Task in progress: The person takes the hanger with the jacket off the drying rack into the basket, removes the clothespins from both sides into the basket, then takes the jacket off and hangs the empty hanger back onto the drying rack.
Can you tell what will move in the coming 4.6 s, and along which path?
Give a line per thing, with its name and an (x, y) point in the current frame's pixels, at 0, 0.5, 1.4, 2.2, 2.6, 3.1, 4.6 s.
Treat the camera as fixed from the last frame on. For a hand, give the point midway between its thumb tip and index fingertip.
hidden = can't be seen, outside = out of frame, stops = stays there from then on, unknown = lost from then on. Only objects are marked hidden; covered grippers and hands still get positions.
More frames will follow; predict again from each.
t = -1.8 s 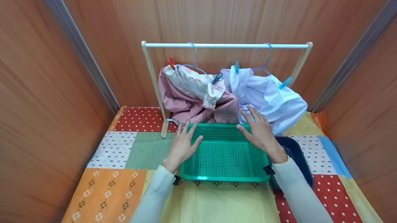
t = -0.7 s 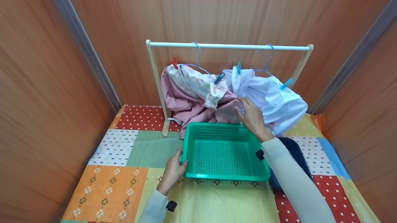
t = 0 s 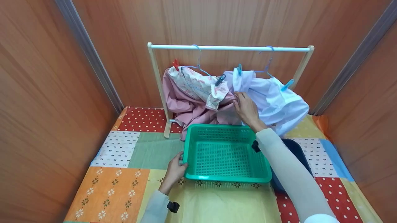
pink jacket with floral lining: (199, 97) (198, 97) (198, 97) (198, 94) (199, 90) (203, 87) (214, 96)
light blue wire hanger: (199, 67) (199, 67) (199, 67) (202, 61) (206, 55) (210, 50) (222, 63)
dark teal clothespin: (220, 80) (220, 80) (220, 80) (223, 75) (229, 69) (235, 64) (250, 76)
red clothespin: (176, 64) (176, 64) (176, 64) (177, 58) (179, 54) (182, 47) (191, 61)
right hand: (231, 97) (225, 95) (226, 96) (228, 90) (233, 83) (240, 79) (256, 89)

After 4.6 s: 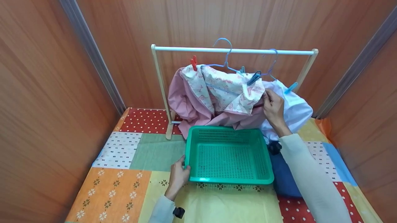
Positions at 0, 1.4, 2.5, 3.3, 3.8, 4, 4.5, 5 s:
pink jacket with floral lining: (217, 98) (223, 121) (223, 132) stops
light blue wire hanger: (226, 66) (235, 106) (231, 130) (232, 136) stops
dark teal clothespin: (254, 78) (265, 113) (259, 135) (258, 140) stops
red clothespin: (194, 63) (199, 106) (198, 134) (199, 140) stops
left hand: (184, 160) (184, 160) (183, 159) (179, 149) (191, 144) stops
right hand: (259, 91) (269, 124) (265, 144) (265, 150) (264, 149) (264, 148) (269, 146) (267, 140)

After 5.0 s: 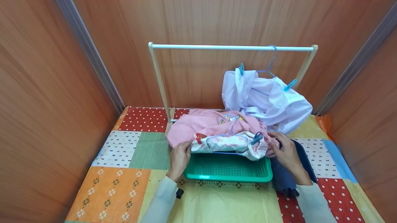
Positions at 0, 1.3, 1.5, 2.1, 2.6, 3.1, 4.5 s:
dark teal clothespin: (257, 138) (256, 139) (257, 139) (259, 137) (270, 133) (290, 135) (285, 159)
right hand: (266, 137) (257, 136) (256, 137) (260, 135) (273, 130) (288, 132) (285, 155)

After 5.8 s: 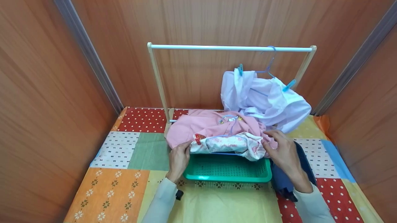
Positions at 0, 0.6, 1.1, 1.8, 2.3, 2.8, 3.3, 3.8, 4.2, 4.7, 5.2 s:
pink jacket with floral lining: (221, 134) (221, 133) (216, 131) (231, 131) (226, 132) stops
light blue wire hanger: (230, 135) (229, 135) (220, 136) (231, 133) stops
right hand: (260, 137) (235, 136) (216, 133) (200, 133) (197, 137) stops

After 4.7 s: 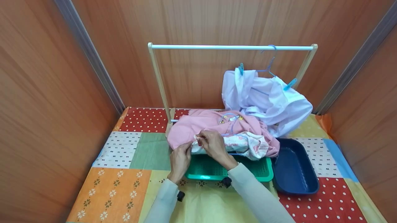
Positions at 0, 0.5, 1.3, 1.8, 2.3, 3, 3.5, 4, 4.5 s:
pink jacket with floral lining: (225, 131) (225, 132) (211, 133) (218, 133) (222, 132) stops
light blue wire hanger: (232, 134) (232, 135) (232, 118) (223, 136) (232, 135) stops
red clothespin: (200, 142) (200, 140) (212, 130) (224, 122) (246, 121) (277, 131) (290, 143) (292, 152) (287, 165)
right hand: (194, 138) (195, 137) (208, 128) (218, 124) (240, 122) (272, 131) (283, 142) (288, 151) (289, 156)

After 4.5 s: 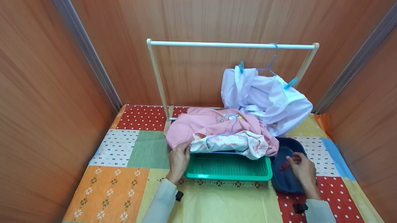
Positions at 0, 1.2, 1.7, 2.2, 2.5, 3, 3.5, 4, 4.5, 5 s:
right hand: (288, 155) (266, 140) (250, 141) (244, 139) (244, 139) (241, 139) (244, 140) (248, 141) (247, 140) (253, 140)

